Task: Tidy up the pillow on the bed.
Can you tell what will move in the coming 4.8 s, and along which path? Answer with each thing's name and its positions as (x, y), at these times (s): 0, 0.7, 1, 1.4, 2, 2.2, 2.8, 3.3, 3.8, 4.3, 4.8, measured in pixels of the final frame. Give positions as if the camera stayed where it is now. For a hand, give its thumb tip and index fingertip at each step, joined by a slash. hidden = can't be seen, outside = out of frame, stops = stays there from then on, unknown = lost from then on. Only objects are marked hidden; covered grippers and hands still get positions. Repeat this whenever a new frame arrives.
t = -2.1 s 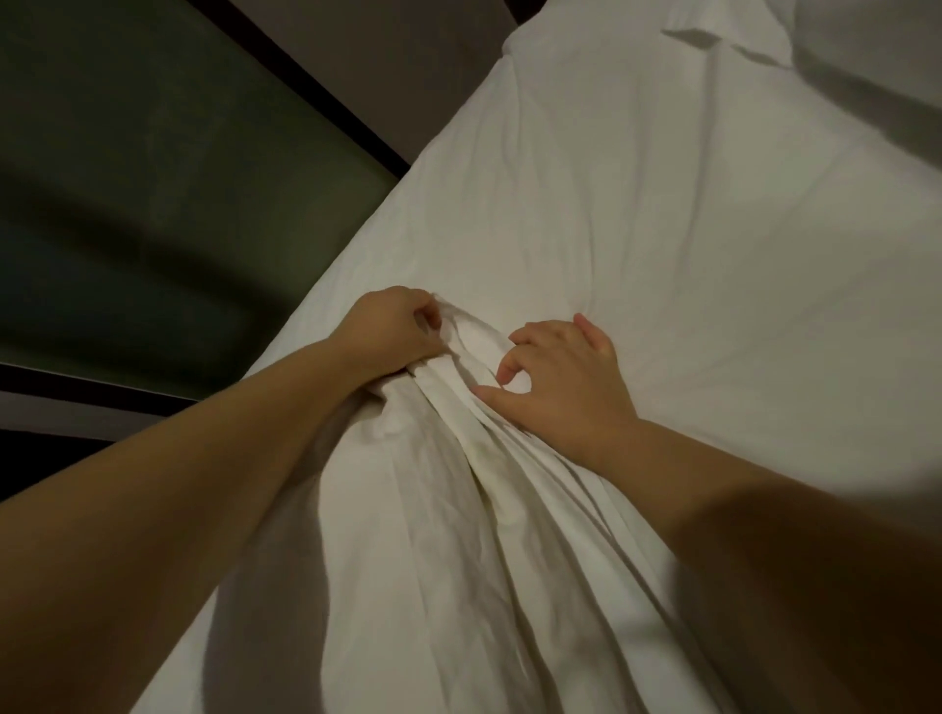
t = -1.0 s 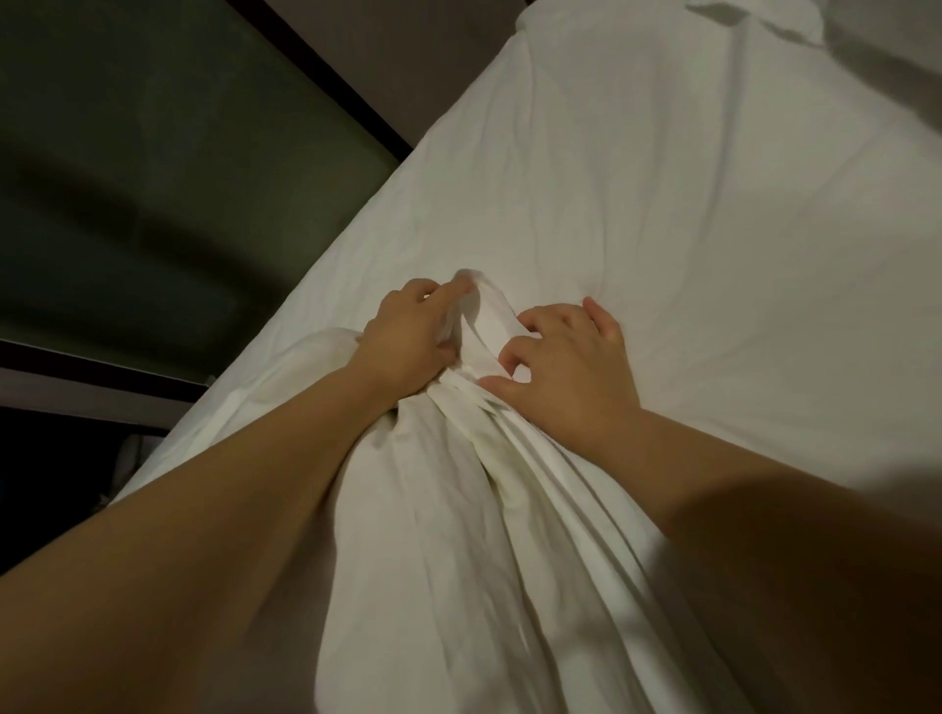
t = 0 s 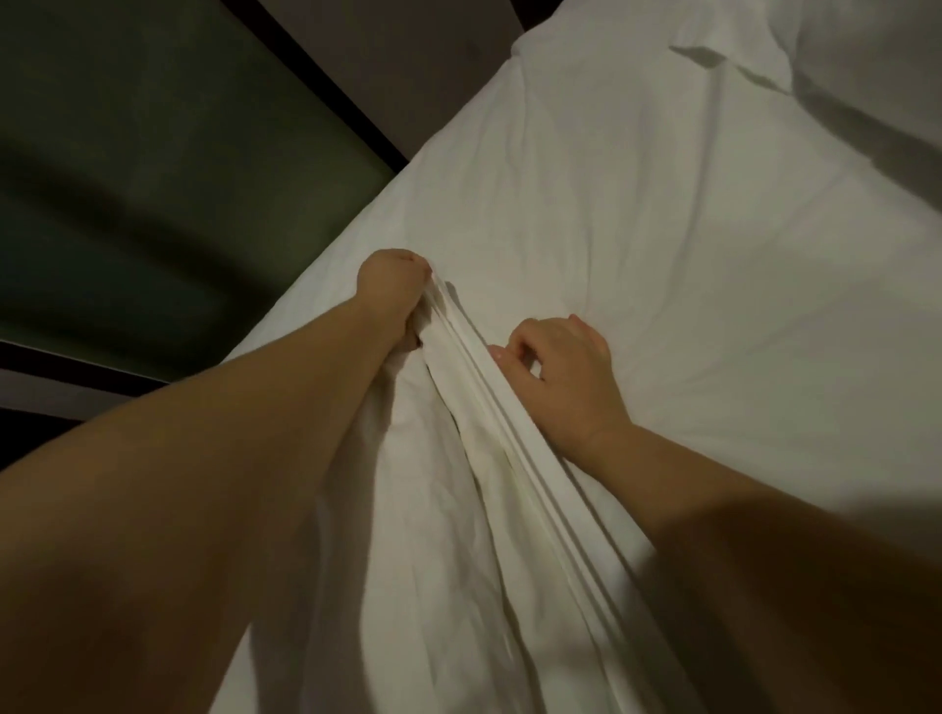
white duvet: (412, 552) (409, 543) (373, 586) (362, 643) (373, 694) outside outside outside outside outside outside
left hand: (417, 273)/(431, 275) (446, 260)/(459, 274) (514, 316)/(529, 307) (465, 424)/(472, 432) (511, 497)/(533, 471) (543, 549)/(543, 506) (545, 525)/(571, 509) (566, 596)/(576, 589) (596, 599)/(621, 562) outside/(692, 680) outside
right hand: (497, 339)/(517, 367) (493, 354)/(503, 391) (490, 377)/(484, 382) (489, 427)/(537, 463) (534, 425)/(577, 463) (540, 468)/(565, 471) (572, 510)/(597, 527) (605, 546)/(649, 577) (653, 606)/(728, 689) (700, 709)/outside outside

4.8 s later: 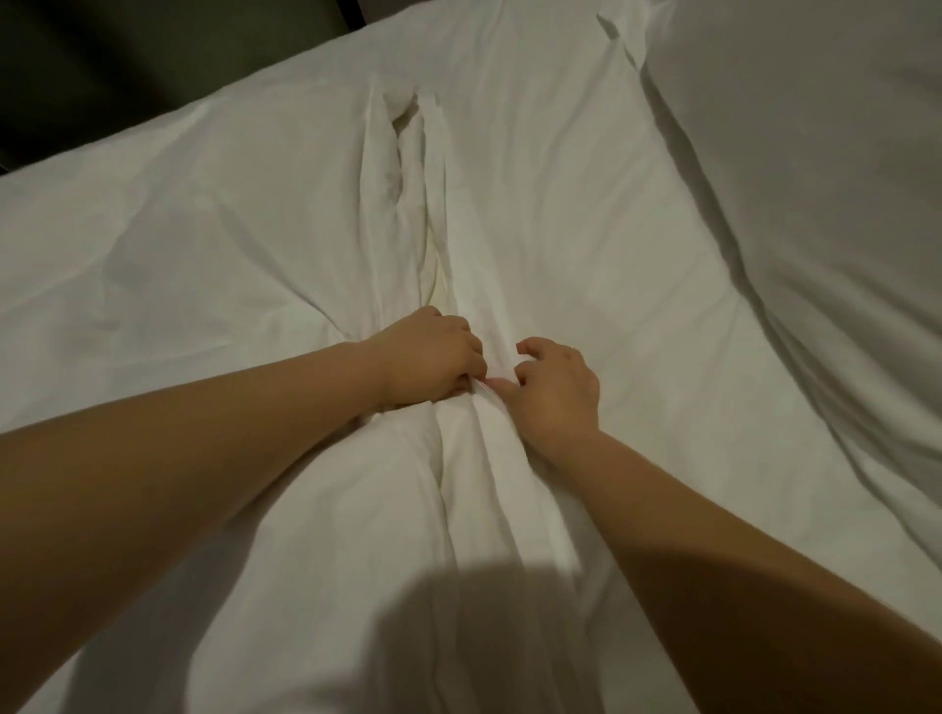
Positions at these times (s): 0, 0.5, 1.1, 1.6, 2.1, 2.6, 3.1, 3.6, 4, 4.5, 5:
white duvet: (294, 493) (277, 552) (276, 625) (273, 666) (291, 694) outside outside outside outside (197, 657) (289, 528)
left hand: (480, 375)/(490, 374) (464, 435)/(465, 440) (497, 485)/(497, 484) (527, 540)/(547, 532) (551, 587)/(567, 578) (558, 590)/(562, 577) (552, 696)/(575, 704) (618, 664)/(620, 644) (611, 652)/(618, 615) (482, 484)/(508, 469) (534, 338)/(524, 352)
right hand: (492, 365)/(510, 383) (496, 404)/(517, 407) (524, 465)/(549, 510) (528, 567)/(566, 625) (578, 668)/(597, 691) outside outside outside outside (505, 644)/(546, 571) (551, 531)/(569, 490)

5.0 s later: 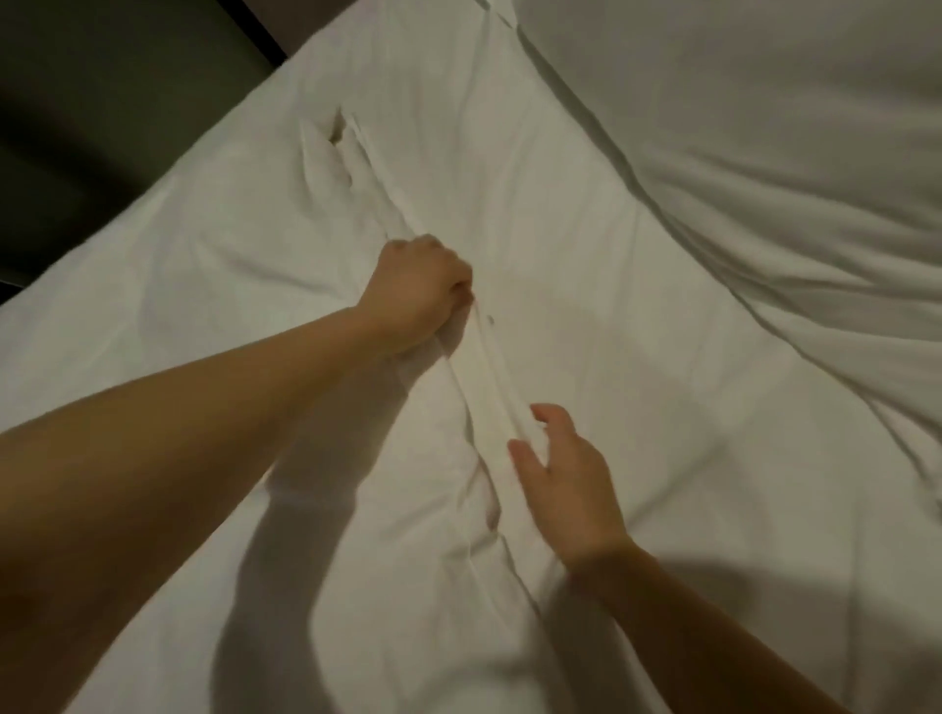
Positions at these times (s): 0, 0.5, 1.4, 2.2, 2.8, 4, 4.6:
white duvet: (302, 478) (311, 427) (276, 390) (313, 541) outside outside outside
left hand: (461, 287)/(462, 302) (429, 276)/(431, 274) (382, 206)/(382, 194) (471, 335)/(473, 338) (593, 659)/(534, 632) outside outside
right hand: (507, 433)/(523, 401) (483, 409)/(495, 372) (453, 314)/(465, 301) (471, 425)/(490, 422) outside/(561, 712) outside outside

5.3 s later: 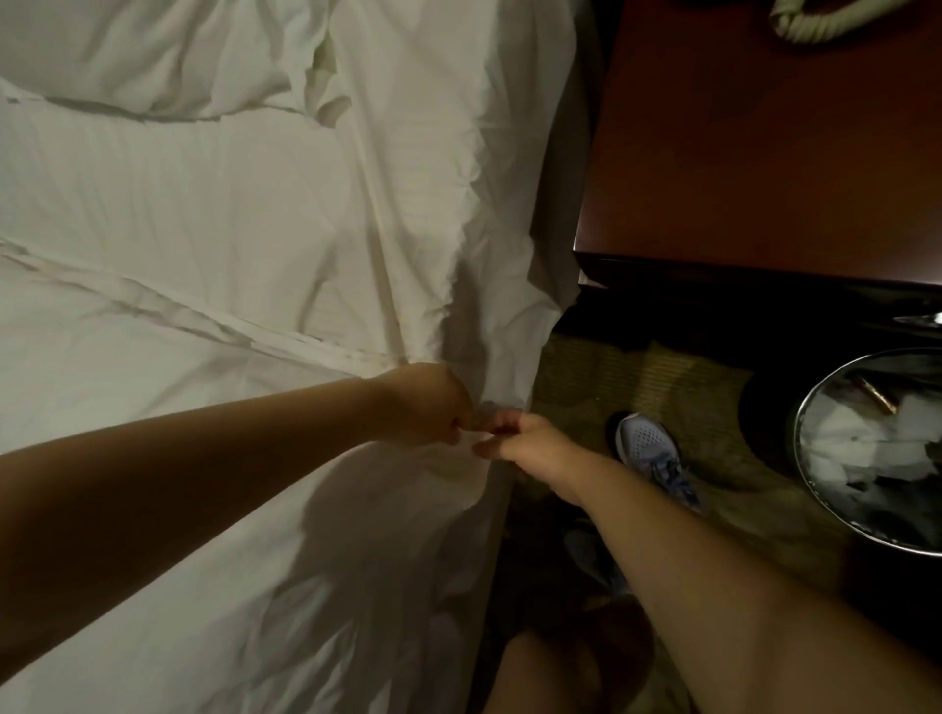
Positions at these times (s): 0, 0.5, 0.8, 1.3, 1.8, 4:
white duvet: (228, 545) (222, 553) (230, 544) (205, 586) outside outside
left hand: (466, 426)/(476, 420) (456, 390)/(463, 378) (470, 399)/(475, 383) (484, 401)/(496, 395) (392, 418)/(416, 399) outside
right hand: (470, 449)/(470, 425) (481, 421)/(473, 403) (496, 410)/(478, 407) (501, 410)/(490, 385) (310, 471)/(316, 443) (103, 559)/(185, 491)

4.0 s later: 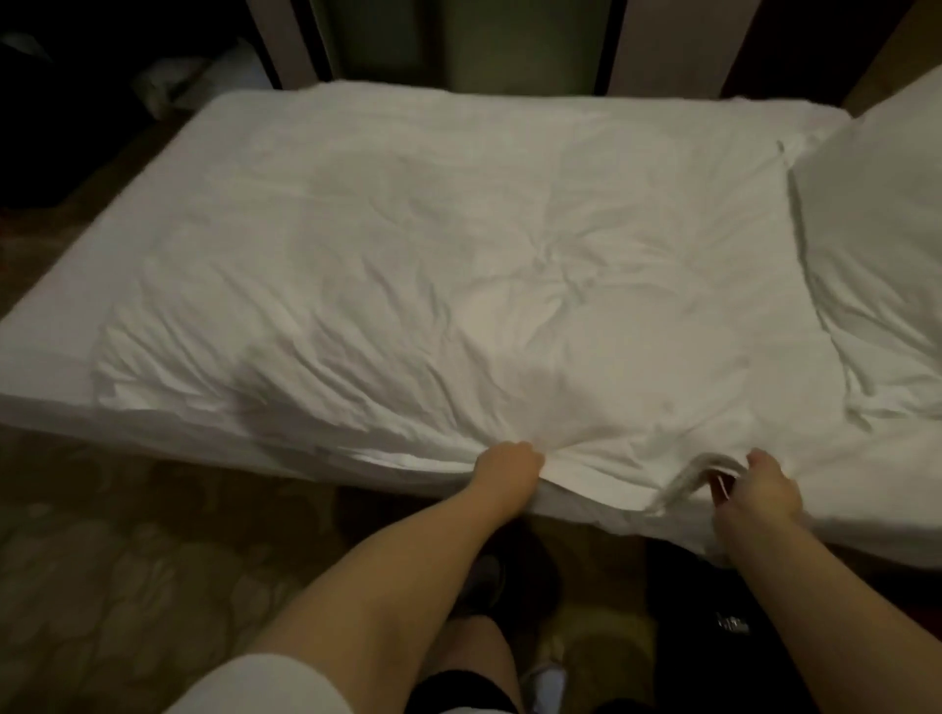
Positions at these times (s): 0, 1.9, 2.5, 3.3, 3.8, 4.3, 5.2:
white duvet: (449, 280) (390, 285) (412, 277) (456, 152) (421, 264) (399, 409) (505, 176)
left hand: (524, 466)/(524, 460) (380, 408)/(379, 420) (371, 398)/(359, 411) (396, 177)/(367, 185) (385, 340)/(366, 346) (341, 475)/(323, 479) (450, 64)/(427, 79)
right hand: (755, 451)/(748, 451) (805, 396)/(807, 396) (776, 388)/(780, 388) (777, 139)/(777, 140) (781, 309)/(757, 307) (852, 496)/(829, 475) (754, 59)/(755, 79)

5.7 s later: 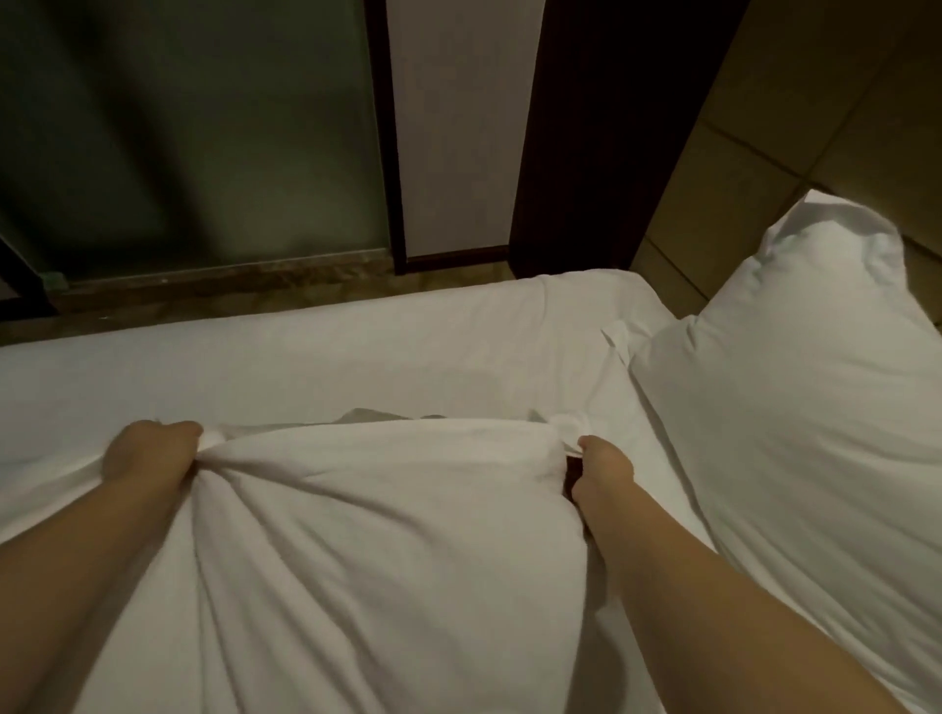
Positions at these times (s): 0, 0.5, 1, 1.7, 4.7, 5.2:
white duvet: (339, 567) (375, 541) (331, 628) outside outside outside
left hand: (191, 430)/(169, 444) (267, 441)/(254, 458) (223, 510)/(215, 532) outside/(311, 604) outside outside
right hand: (575, 441)/(570, 445) (568, 465)/(567, 466) (606, 512)/(598, 512) outside (531, 665)/outside (478, 634)/(413, 707)

